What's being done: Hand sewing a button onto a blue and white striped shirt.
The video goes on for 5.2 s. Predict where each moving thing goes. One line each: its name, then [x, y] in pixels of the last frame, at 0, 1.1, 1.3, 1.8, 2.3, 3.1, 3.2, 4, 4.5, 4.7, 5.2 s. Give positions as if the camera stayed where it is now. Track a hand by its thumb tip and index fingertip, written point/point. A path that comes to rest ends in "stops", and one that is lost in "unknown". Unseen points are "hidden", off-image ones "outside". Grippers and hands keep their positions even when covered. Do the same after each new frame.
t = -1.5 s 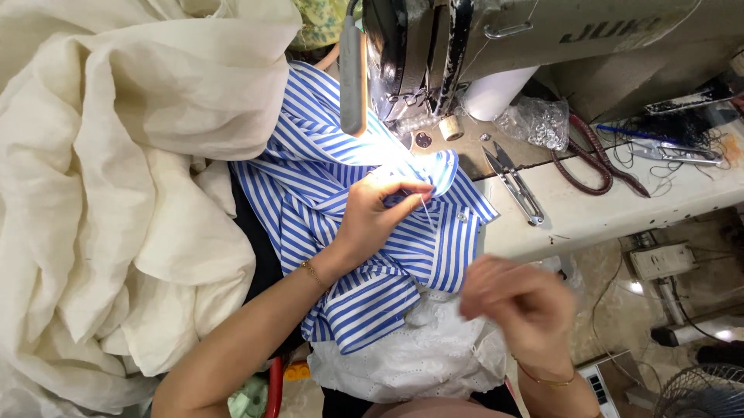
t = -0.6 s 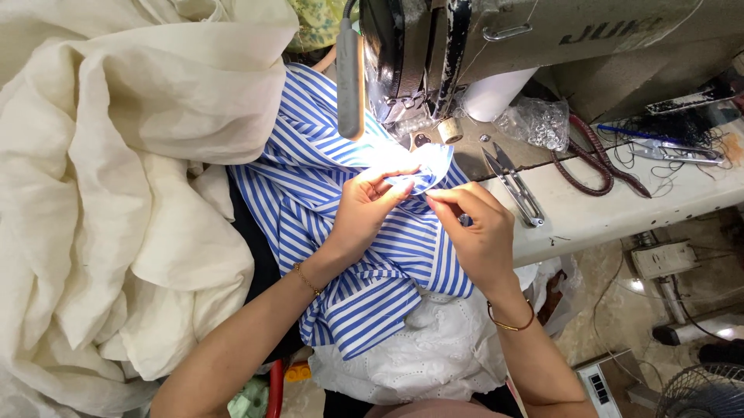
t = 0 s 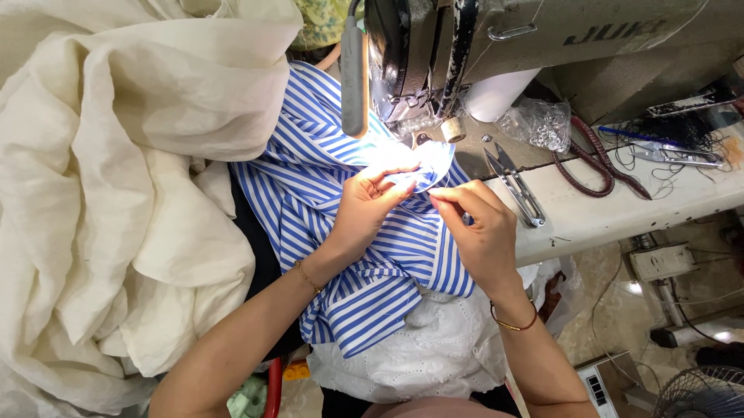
blue and white striped shirt: [332, 204] [335, 204] [335, 204] [336, 203] [335, 203] [341, 204] [343, 204] [351, 200] stops
metal thread snips: [516, 187] [516, 187] [516, 187] [516, 187] [516, 187] [516, 187] [516, 187] [516, 187] [516, 187] [530, 177] [502, 178]
needle with white thread: [424, 193] [426, 194] [422, 195] [426, 193] [420, 188] [439, 184] [441, 185] [460, 199] [423, 241] [411, 220] [411, 225]
left hand: [408, 188]/[416, 166] [416, 193]/[424, 171] [409, 183]/[421, 171] [412, 189]/[423, 175] [415, 192]/[424, 174] [425, 192]/[434, 177] [426, 193]/[434, 177] [434, 202]/[438, 185] [422, 192]/[429, 183] [422, 192]/[427, 183] [421, 195]/[424, 190]
right hand: [437, 201]/[436, 192] [434, 196]/[437, 193] [432, 198]/[436, 194] [438, 198]/[444, 189] [430, 191]/[437, 191] [445, 180]/[450, 182] [453, 178]/[459, 183] [516, 190]/[510, 189] [433, 316]/[438, 303] [512, 191]/[515, 178] [514, 186]/[510, 184]

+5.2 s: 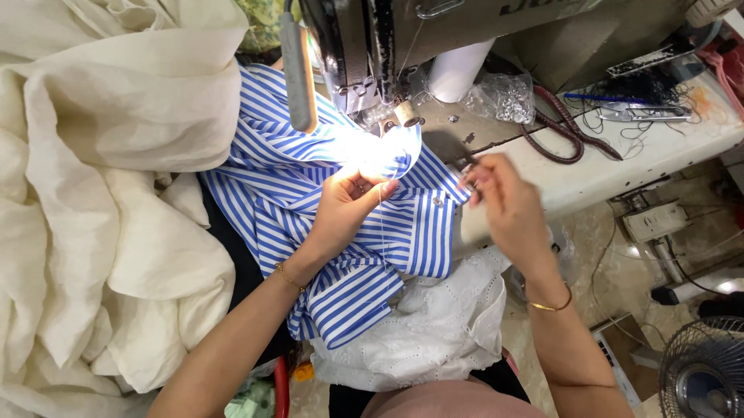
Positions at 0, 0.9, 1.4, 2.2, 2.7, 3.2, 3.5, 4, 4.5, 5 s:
metal thread snips: [462, 164] [417, 187] [479, 155] [487, 165] stops
needle with white thread: [382, 221] [382, 223] [358, 214] [369, 218] [394, 228] [399, 217] [404, 217] [398, 216] [395, 218] [399, 212]
left hand: [389, 189]/[392, 184] [394, 195]/[398, 191] [364, 204]/[371, 198] [374, 213]/[380, 204] [389, 228]/[385, 222] [394, 232]/[394, 228] [399, 229]/[396, 226] [394, 224]/[390, 219] [387, 217]/[386, 212] [366, 220]/[365, 217]
right hand: [477, 171]/[474, 169] [410, 195]/[423, 195] [474, 164]/[475, 138] [383, 217]/[391, 204] [412, 233]/[409, 227] [412, 219]/[409, 209] [409, 213]/[417, 210] [405, 216]/[421, 216] [402, 221]/[426, 224] [439, 213]/[460, 208]

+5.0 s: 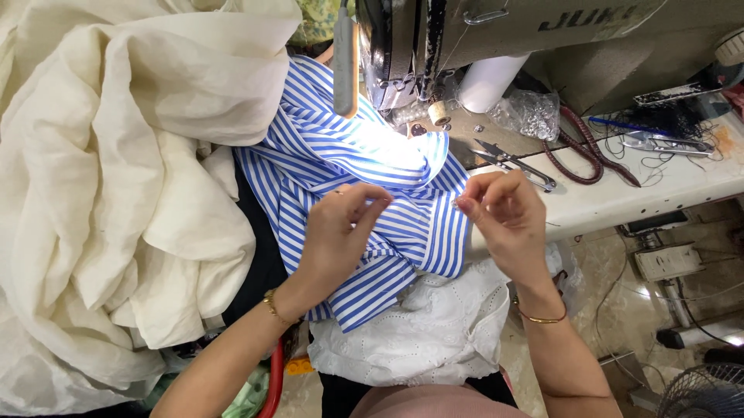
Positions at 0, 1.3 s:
needle with white thread: [423, 201] [444, 206]
left hand: [391, 205]/[390, 202] [425, 211]/[436, 205]
right hand: [461, 207]/[482, 203] [406, 236]/[396, 208]

